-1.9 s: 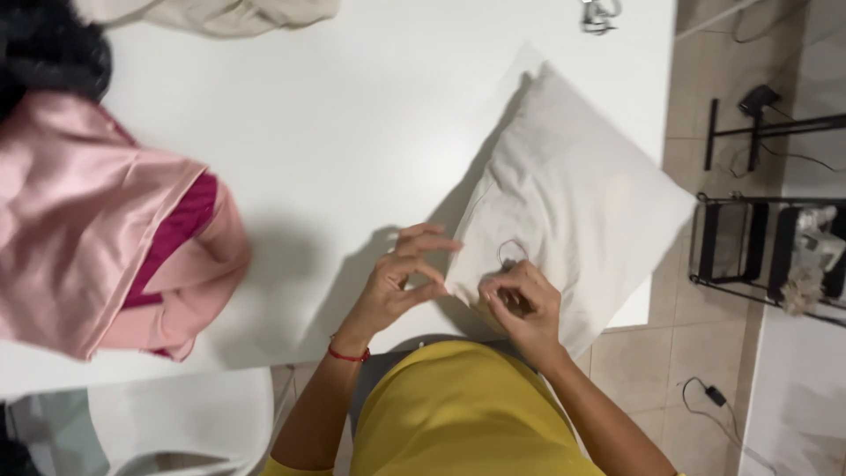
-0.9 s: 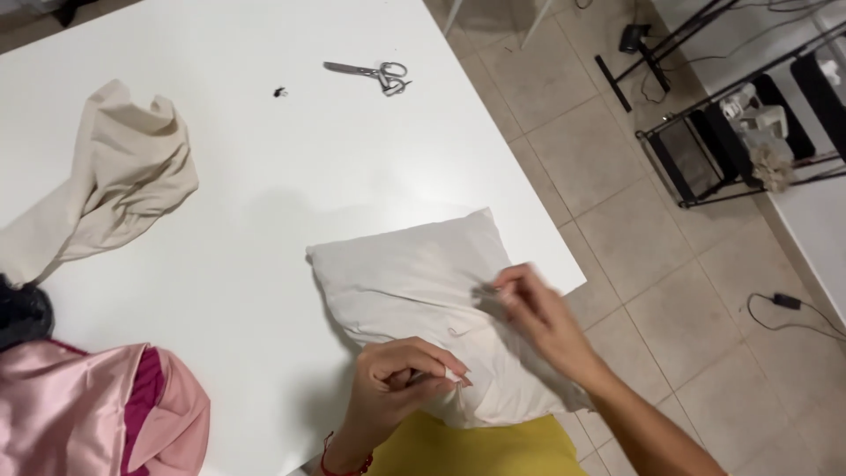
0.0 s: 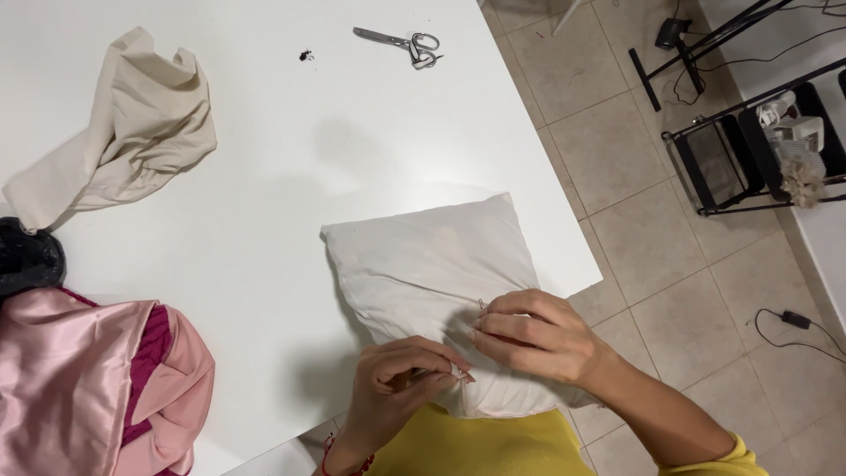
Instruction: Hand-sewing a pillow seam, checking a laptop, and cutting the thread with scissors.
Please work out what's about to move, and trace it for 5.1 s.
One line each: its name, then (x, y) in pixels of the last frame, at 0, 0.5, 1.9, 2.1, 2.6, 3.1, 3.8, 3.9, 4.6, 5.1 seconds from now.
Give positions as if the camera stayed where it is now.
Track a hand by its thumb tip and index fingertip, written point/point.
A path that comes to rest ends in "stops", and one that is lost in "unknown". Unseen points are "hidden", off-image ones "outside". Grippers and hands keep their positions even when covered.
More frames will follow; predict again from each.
sewing needle with red thread: (476, 325) (466, 329) (462, 337) (458, 347) (457, 376) (456, 359) (454, 338) (454, 337) (451, 350) (450, 348)
left hand: (458, 371)/(462, 377) (459, 373)/(462, 378) (457, 376)/(457, 385) (455, 373)/(454, 379) (444, 361)/(443, 371) (442, 364)/(439, 375) (444, 364)/(445, 377) (444, 363)/(445, 376) (448, 369)/(448, 378) (447, 371)/(448, 380)
right hand: (474, 331)/(475, 335) (468, 346)/(471, 340) (463, 353)/(469, 350) (458, 372)/(462, 366) (469, 407)/(461, 382) outside (460, 352)/(460, 340) (460, 351)/(460, 340) (459, 359)/(453, 347) (461, 359)/(452, 347)

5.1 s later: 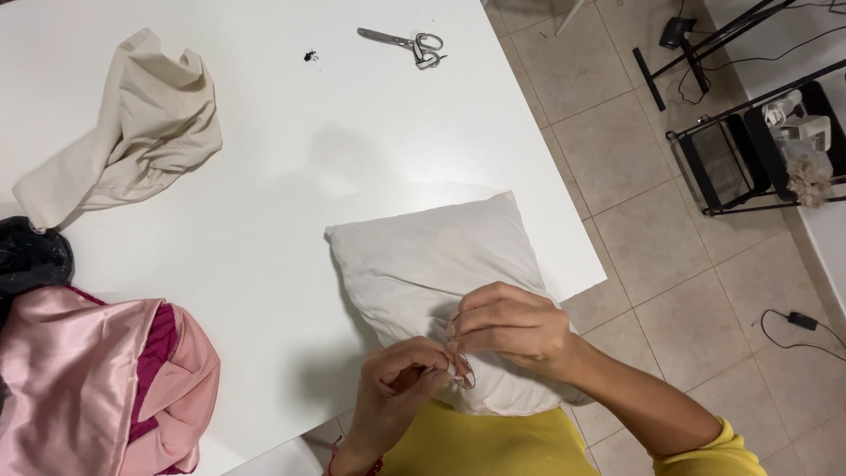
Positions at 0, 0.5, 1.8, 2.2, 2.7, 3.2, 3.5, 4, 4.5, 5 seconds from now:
sewing needle with red thread: (453, 348) (447, 385) hidden (469, 392) (469, 391) (475, 390) (469, 391) (469, 389) (497, 380) (473, 361)
right hand: (464, 359)/(456, 347) (445, 396)/(449, 395) unknown

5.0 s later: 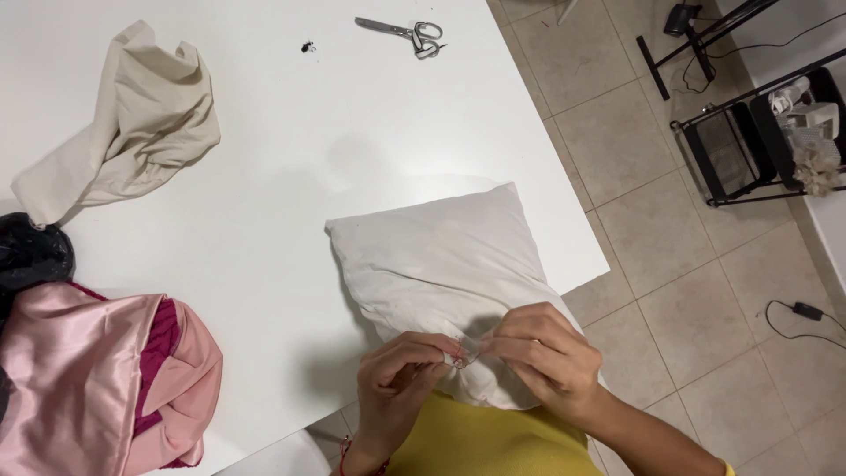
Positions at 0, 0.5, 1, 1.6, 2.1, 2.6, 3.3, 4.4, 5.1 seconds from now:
sewing needle with red thread: (475, 353) (470, 353) (468, 350) (461, 367) (472, 353) (482, 340) (469, 363) (466, 348) (461, 352)
right hand: (494, 354)/(488, 347) (493, 348)/(485, 339) (484, 348)/(476, 338) (460, 375)/(473, 356) outside (502, 348)/(499, 337) (482, 378)/(472, 373) (490, 345)/(478, 340) (472, 357)/(469, 346)

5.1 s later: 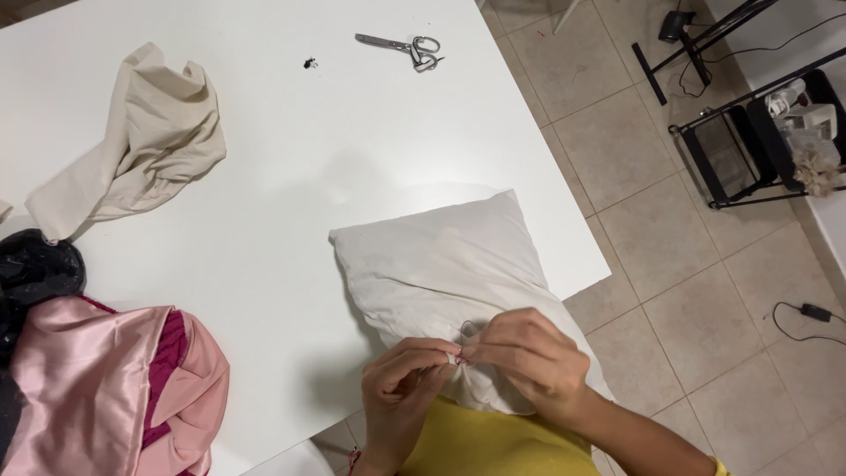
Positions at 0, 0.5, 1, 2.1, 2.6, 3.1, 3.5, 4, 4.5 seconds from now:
white pillow: (456, 300) (457, 298) (457, 303) (458, 302) (455, 302) (452, 293) (451, 306) (441, 308) (435, 309)
sewing needle with red thread: (464, 356) (461, 402) (488, 381) (466, 364) (490, 393) (466, 372) (453, 360) hidden hidden
left hand: (450, 361)/(452, 368) (451, 357)/(452, 364) (449, 361)/(453, 368) (449, 364)/(451, 372) (450, 363)/(451, 372) (431, 360)/(425, 370) (438, 366)/(441, 371) (426, 366)/(430, 370) (431, 374)/(438, 363)
right hand: (474, 361)/(471, 350) (459, 421)/(464, 437) (501, 380)/(500, 373) (482, 374)/(472, 360) outside (598, 418)/(590, 422) (465, 384)/(450, 352) (435, 389)/(469, 400) (438, 378)/(454, 381)

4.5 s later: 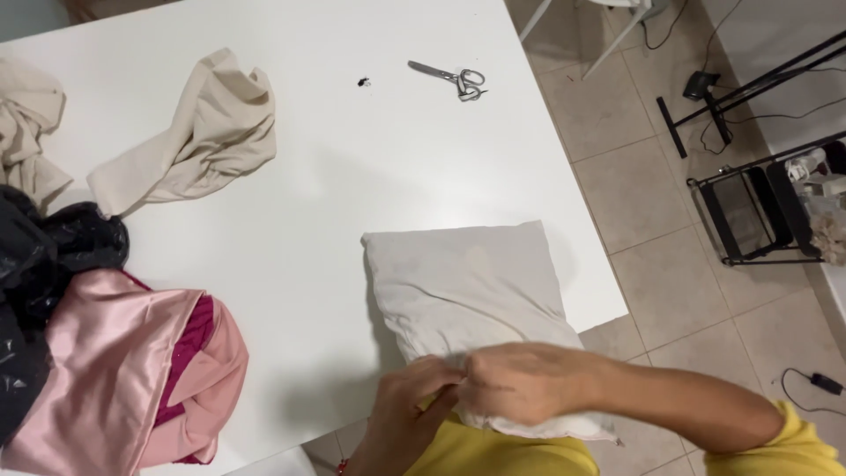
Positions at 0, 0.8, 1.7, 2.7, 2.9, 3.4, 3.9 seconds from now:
white pillow: (472, 323) (445, 292) (409, 356) (414, 330) (403, 328) stops
metal scissors: (452, 78) (438, 84) (377, 207) outside outside (269, 471) (343, 357)
left hand: (460, 386)/(466, 377) (379, 308)/(392, 304) (267, 444)/(264, 438) (313, 398)/(317, 397) (309, 419)/(321, 418) (313, 428)/(323, 423) outside
right hand: (463, 392)/(478, 398) (451, 97)/(449, 90) (408, 199)/(401, 197) (380, 446)/(354, 429) (363, 463)/(371, 442) (345, 453)/(357, 436) (410, 338)/(382, 324)

